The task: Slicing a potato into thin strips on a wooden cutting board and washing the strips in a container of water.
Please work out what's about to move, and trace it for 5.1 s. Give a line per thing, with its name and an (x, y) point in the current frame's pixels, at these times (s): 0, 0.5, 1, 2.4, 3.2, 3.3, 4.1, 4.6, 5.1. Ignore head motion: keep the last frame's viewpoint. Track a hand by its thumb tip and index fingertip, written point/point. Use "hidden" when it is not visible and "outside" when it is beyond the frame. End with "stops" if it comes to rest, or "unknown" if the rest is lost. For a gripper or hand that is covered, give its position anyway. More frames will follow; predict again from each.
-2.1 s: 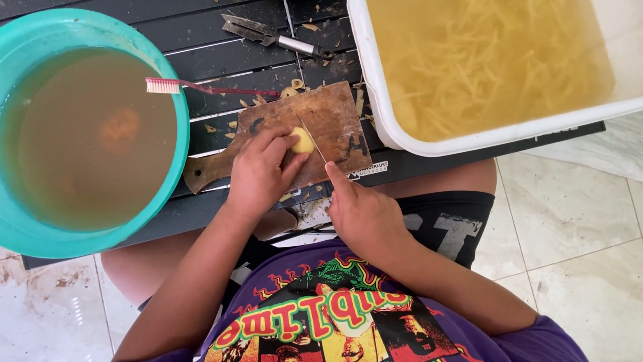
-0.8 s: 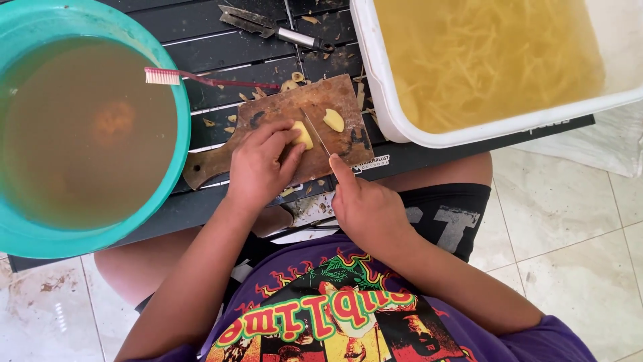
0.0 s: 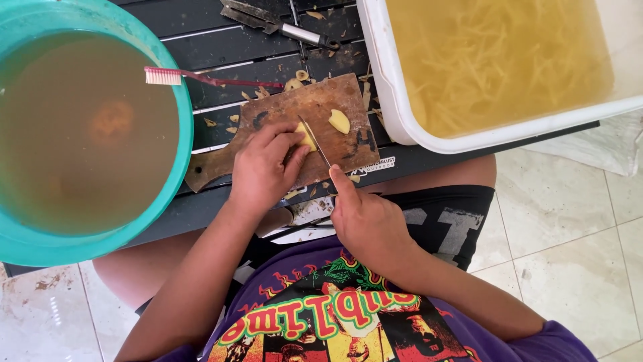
orange-handled knife: (331, 167) (332, 168) (329, 168) (333, 173) (330, 178) (328, 175) (330, 155) (309, 163) (336, 193)
peeled yellow potato: (302, 138) (303, 137) (303, 139) (299, 139) (283, 146) (287, 146) stops
left hand: (306, 144)/(301, 139) (306, 145)/(302, 141) (304, 146)/(301, 143) (307, 150)/(298, 142) (278, 160)/(276, 149) (284, 160)/(283, 150) (293, 158)/(285, 152) stops
right hand: (344, 201)/(336, 168) (340, 196)/(339, 164) (342, 203)/(332, 170) (344, 201)/(341, 167) (344, 211)/(334, 176) (338, 208)/(324, 177) (336, 183)/(339, 158) (308, 184)/(309, 172) (340, 215)/(339, 202)

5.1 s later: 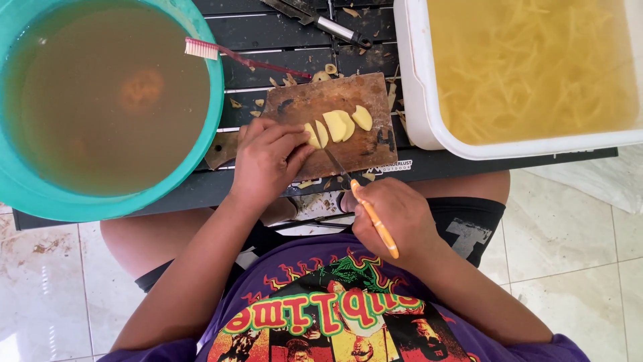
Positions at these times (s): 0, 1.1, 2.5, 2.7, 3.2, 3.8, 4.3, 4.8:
orange-handled knife: (355, 185) (332, 176) (338, 192) (350, 191) (355, 178) (352, 183) (332, 172) (323, 174)
peeled yellow potato: (312, 136) (311, 136) (310, 137) (310, 137) (309, 136) (287, 141) (301, 142) (303, 141)
left hand: (311, 145)/(307, 140) (307, 144)/(304, 141) (306, 144)/(305, 141) (305, 145)/(302, 140) (306, 147)/(302, 137) (291, 148)/(281, 141) (301, 152)/(302, 146) (303, 148)/(302, 143)
right hand: (355, 207)/(356, 195) (331, 202)/(332, 190) (335, 214)/(335, 204) (358, 211)/(357, 197) (360, 198)/(361, 183) (357, 203)/(358, 188) (336, 196)/(336, 178) (318, 199)/(323, 183)

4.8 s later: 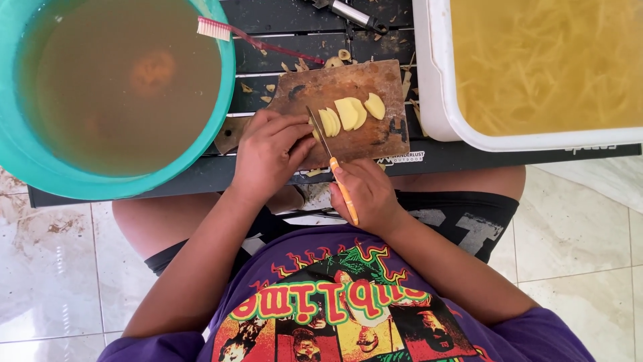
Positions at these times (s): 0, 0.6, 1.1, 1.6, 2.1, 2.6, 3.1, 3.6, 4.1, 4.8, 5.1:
orange-handled knife: (334, 162) (351, 176) (334, 156) (354, 186) (350, 169) (334, 158) (343, 177) (345, 181) (342, 180) (359, 176) (358, 176)
left hand: (314, 135)/(314, 129) (313, 136)/(309, 134) (311, 133)/(308, 133) (309, 134)/(308, 134) (309, 133)/(308, 133) (307, 132)/(307, 132) (308, 132)/(307, 132) (312, 142)/(312, 129) (311, 140)/(312, 123) (321, 143)/(316, 114) (309, 143)/(304, 123)
right hand: (327, 187)/(334, 171) (353, 198)/(353, 182) (336, 176)/(335, 161) (357, 211)/(355, 197) (353, 192)/(354, 178) (336, 177)/(335, 162) (345, 201)/(345, 190) (343, 201)/(347, 188) (340, 201)/(344, 184) (359, 198)/(366, 180) (360, 194)/(365, 177)

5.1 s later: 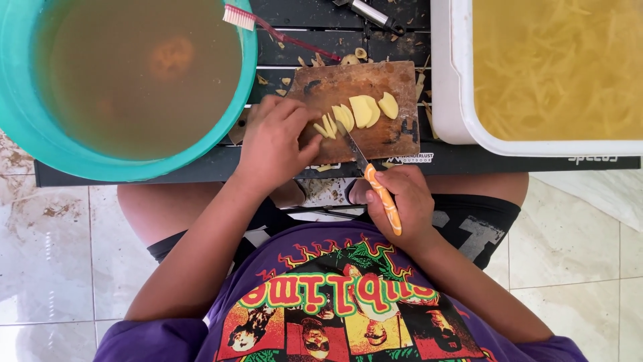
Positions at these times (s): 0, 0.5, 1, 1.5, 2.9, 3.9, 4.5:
orange-handled knife: (370, 172) (391, 156) (391, 164) (409, 164) (419, 178) (364, 170) (342, 153)
peeled yellow potato: (325, 127) (326, 132) (331, 138) (347, 138) (320, 130) stops
left hand: (321, 137)/(318, 117) (319, 130)/(315, 126) (321, 135)/(320, 132) (321, 135)/(326, 123) (325, 141)/(323, 120) (320, 135)/(318, 135) (321, 134)/(320, 132)
right hand: (371, 190)/(377, 173) (403, 165)/(401, 155) (405, 171)/(402, 160) (430, 174)/(422, 158) (422, 201)/(433, 181) (365, 192)/(369, 171) (339, 174)/(341, 157)

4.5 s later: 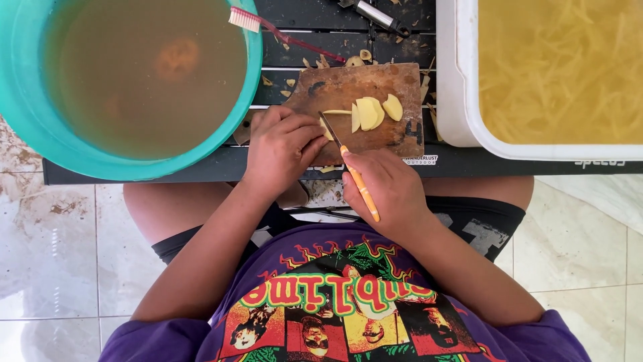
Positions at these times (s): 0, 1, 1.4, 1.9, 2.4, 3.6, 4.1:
orange-handled knife: (346, 154) (376, 166) (394, 152) (419, 163) (619, 132) (351, 160) (363, 166)
peeled yellow potato: (325, 129) (326, 128) (329, 129) (359, 131) (342, 124) (326, 125) (326, 126)
left hand: (325, 135)/(324, 133) (320, 136)/(318, 134) (320, 139)/(320, 127) (322, 123)/(326, 113) (323, 114)/(330, 125) (324, 132)/(323, 135) (321, 133)/(323, 135)
right hand: (343, 175)/(344, 158) (382, 185)/(386, 164) (409, 158)/(405, 147) (445, 175)/(434, 155) (613, 143)/(639, 133) (348, 185)/(350, 166) (369, 186)/(367, 169)

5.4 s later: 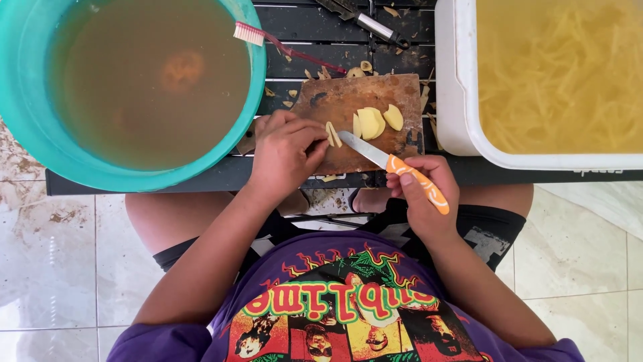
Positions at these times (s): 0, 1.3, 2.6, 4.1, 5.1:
orange-handled knife: (391, 164) outside (354, 156) (372, 192) (360, 162)
peeled yellow potato: (333, 134) (373, 125) (334, 135) stops
left hand: (325, 139)/(326, 136) (359, 122)/(373, 121) (331, 145)/(329, 140) stops
right hand: (406, 174)/(406, 164) (634, 164)/outside (349, 178)/(356, 159) (372, 216)/(373, 204) (361, 185)/(365, 167)

